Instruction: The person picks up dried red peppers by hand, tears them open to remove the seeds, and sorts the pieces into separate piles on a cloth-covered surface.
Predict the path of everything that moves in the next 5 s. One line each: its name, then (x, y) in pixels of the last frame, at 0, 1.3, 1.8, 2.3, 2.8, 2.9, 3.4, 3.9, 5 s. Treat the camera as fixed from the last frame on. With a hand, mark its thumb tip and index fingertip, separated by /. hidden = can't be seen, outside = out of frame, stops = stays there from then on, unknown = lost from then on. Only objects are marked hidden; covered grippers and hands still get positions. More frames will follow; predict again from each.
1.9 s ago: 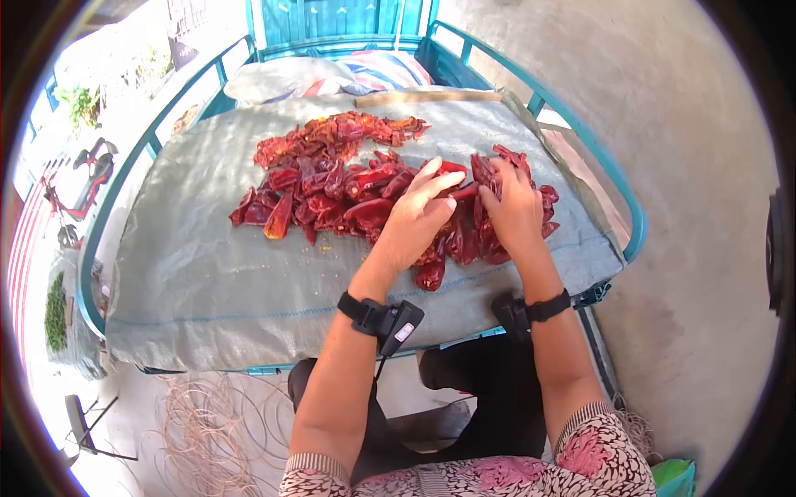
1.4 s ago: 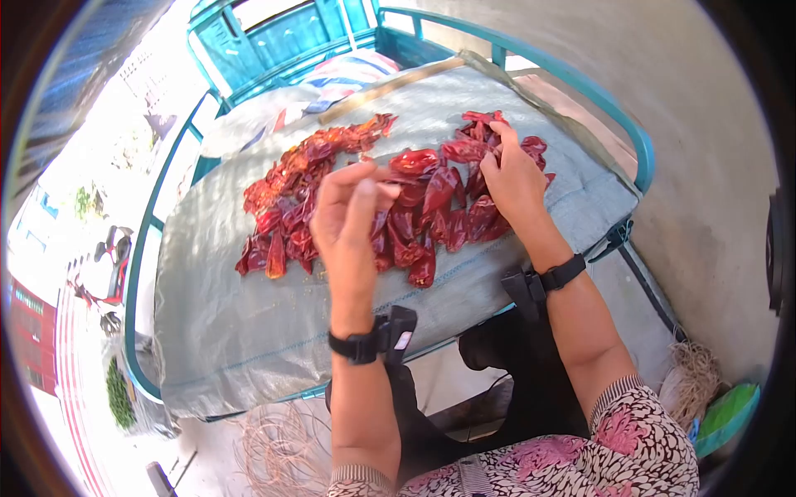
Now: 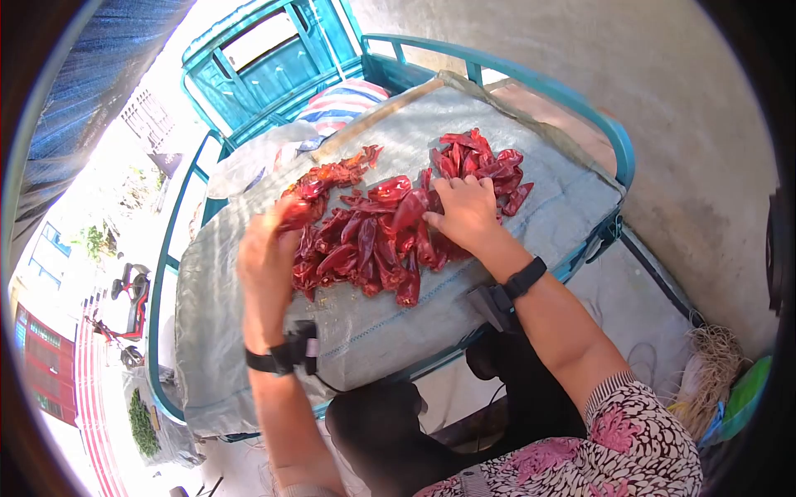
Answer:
dried red pepper: hidden hidden hidden hidden hidden hidden (483, 201) (409, 247) hidden
left hand: (293, 230)/(291, 201) (503, 463)/(504, 462) (482, 475)/(478, 471) (486, 496)/(489, 490) (500, 481)/(504, 471) (487, 481)/(487, 476) (441, 350)/(441, 328) (389, 259)/(386, 239) (377, 227)/(371, 205)
right hand: (440, 213)/(438, 190) (455, 180)/(452, 158) (500, 430)/(500, 426) (557, 487)/(539, 470) (542, 471)/(544, 447) (520, 452)/(520, 438) (505, 214)/(502, 203) (466, 226)/(462, 203) (442, 243)/(437, 221)

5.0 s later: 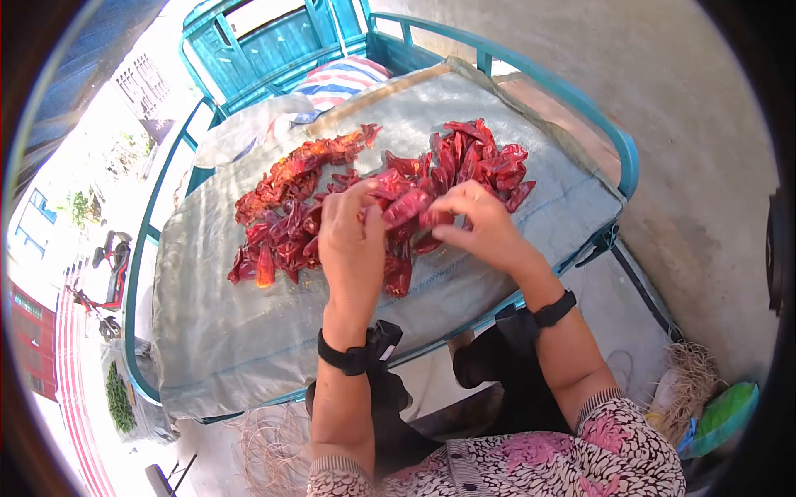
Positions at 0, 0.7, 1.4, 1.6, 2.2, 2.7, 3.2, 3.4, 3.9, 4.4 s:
dried red pepper: (405, 207) (379, 190) (379, 190) (379, 190) hidden hidden hidden hidden hidden hidden
bright red tapered pepper: hidden (473, 217) (477, 182) (476, 182) (372, 179) (380, 177) stops
long pointed red pepper: hidden (408, 245) (431, 246) (432, 230) (436, 248) stops
small dark red pepper: hidden hidden hidden hidden (524, 196) (524, 196) (507, 199) (507, 203) (440, 204) hidden
left hand: (374, 211)/(371, 187) (349, 201)/(345, 182) (415, 267)/(419, 237) (427, 230)/(410, 199) (387, 207)/(365, 179) (420, 220)/(411, 192) (408, 218)/(421, 191) (425, 225)/(436, 203) (437, 222)/(431, 196) (430, 212)/(413, 177)
right hand: (440, 234)/(438, 211) (474, 204)/(480, 189) (478, 179)/(478, 169) (479, 178)/(479, 168) (471, 196)/(454, 184) (440, 203)/(431, 194) (515, 197)/(508, 180) (515, 207)/(507, 192) (454, 213)/(453, 193) (490, 200)/(494, 189)

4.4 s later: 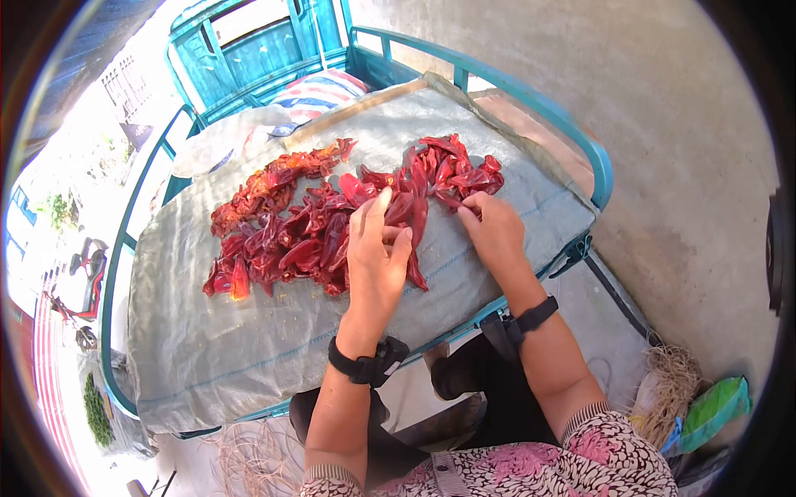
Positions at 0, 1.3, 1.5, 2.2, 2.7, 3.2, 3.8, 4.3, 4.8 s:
dried red pepper: (463, 204) (425, 213) (409, 221) (396, 209) hidden hidden hidden hidden hidden
large dried red pepper: hidden hidden hidden (493, 193) (393, 209) (313, 201) hidden hidden hidden
dried red pepper: hidden hidden hidden hidden hidden (460, 179) (396, 195) (374, 210) (371, 215)
wrinkled red pepper: hidden hidden hidden hidden hidden hidden hidden (444, 148) (397, 155)
left hand: (404, 225)/(388, 190) (421, 228)/(400, 189) (400, 224)/(393, 203) (372, 217)/(377, 207) (369, 214)/(364, 192) (315, 212)/(286, 179) (349, 226)/(341, 195) (350, 234)/(357, 214) (345, 229)/(337, 201)
right hand: (463, 213)/(468, 203) (448, 218)/(444, 198) (466, 193)/(472, 172) (490, 205)/(498, 180) (424, 225)/(422, 197) (455, 186)/(465, 172) (400, 209)/(396, 202) (432, 161)/(443, 144) (404, 163)/(393, 154)

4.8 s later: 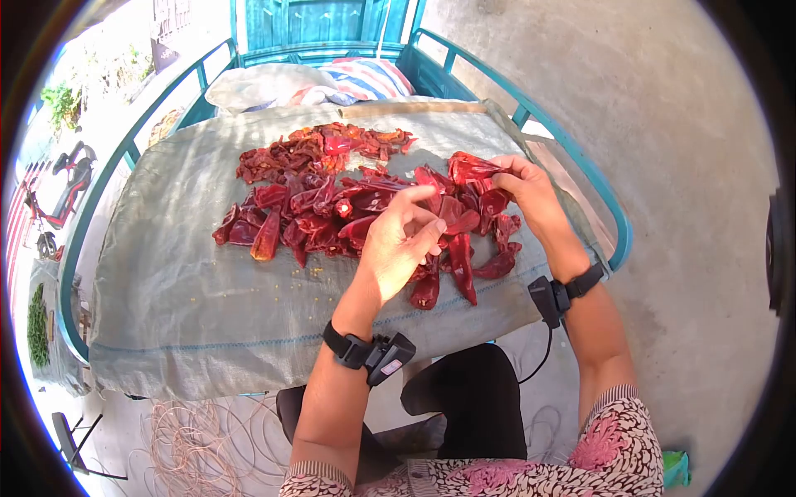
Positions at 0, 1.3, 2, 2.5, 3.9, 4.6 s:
long pointed red pepper: (461, 266) (461, 266) (461, 266) (461, 266) (461, 266) (481, 268)
wrinkled red pepper: (474, 168) (494, 180) (494, 180) (494, 180) hidden hidden
dark red pepper: hidden hidden (498, 215) (518, 207) hidden hidden
small slender red pepper: hidden hidden hidden hidden (493, 140) (495, 197)
left hand: (441, 222)/(433, 191) (421, 214)/(425, 199) (384, 190)/(392, 182) (357, 194)/(371, 181) (459, 316)/(491, 294) (465, 263)/(477, 253)
right hand: (493, 180)/(485, 168) (515, 199)/(508, 181) (506, 223)/(495, 211) (530, 208)/(521, 198) (486, 157)/(486, 156) (496, 178)/(491, 175)

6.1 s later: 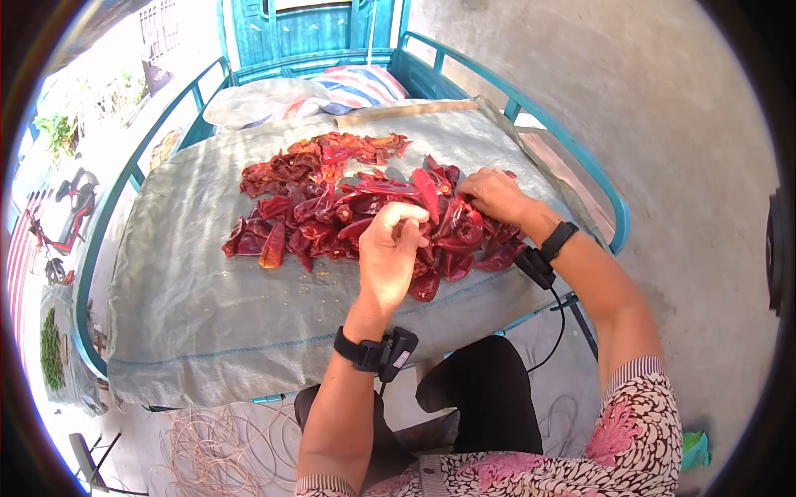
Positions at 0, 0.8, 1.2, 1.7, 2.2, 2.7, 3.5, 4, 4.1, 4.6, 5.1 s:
small slender red pepper: hidden hidden (435, 165) (452, 143) (430, 155) stops
left hand: (415, 219)/(424, 214) (416, 223)/(422, 216) (396, 217)/(403, 209) (396, 215)/(403, 211) (395, 217)/(404, 213) (398, 218)/(409, 214) (384, 213)/(397, 211) (351, 208)/(383, 203) (348, 206)/(380, 202) (349, 205)/(381, 201) (356, 209)/(387, 205)
right hand: (474, 202)/(459, 194) (463, 176)/(453, 168) (448, 164)/(446, 159) (462, 164)/(464, 162) (463, 164)/(466, 157) (452, 179)/(463, 176) (461, 145)/(461, 138) (440, 197)/(432, 175) (443, 193)/(437, 175) (412, 178)/(416, 174) (452, 174)/(452, 170)

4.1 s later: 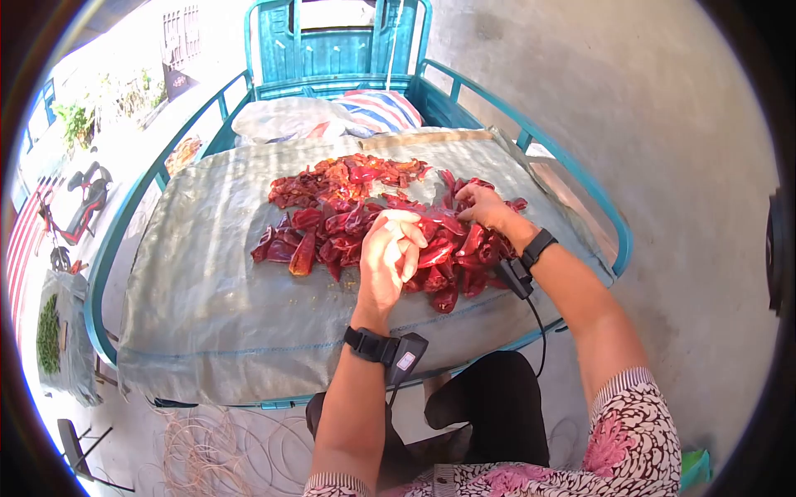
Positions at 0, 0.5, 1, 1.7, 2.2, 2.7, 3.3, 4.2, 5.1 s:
left hand: (385, 220)/(412, 218) (384, 219)/(412, 218) (391, 223)/(417, 222) (446, 240)/(450, 235) (470, 272)/(477, 254) (485, 244)/(489, 227) (487, 250)/(486, 237) (490, 264)/(495, 256) (464, 243)/(472, 233)
right hand: (460, 217)/(456, 199) (433, 201)/(436, 198) (471, 198)/(471, 195) (476, 237)/(480, 231) (512, 218)/(508, 218) (503, 224)/(501, 215) (511, 232)/(503, 226) (519, 227)/(514, 223) (492, 250)/(486, 229)

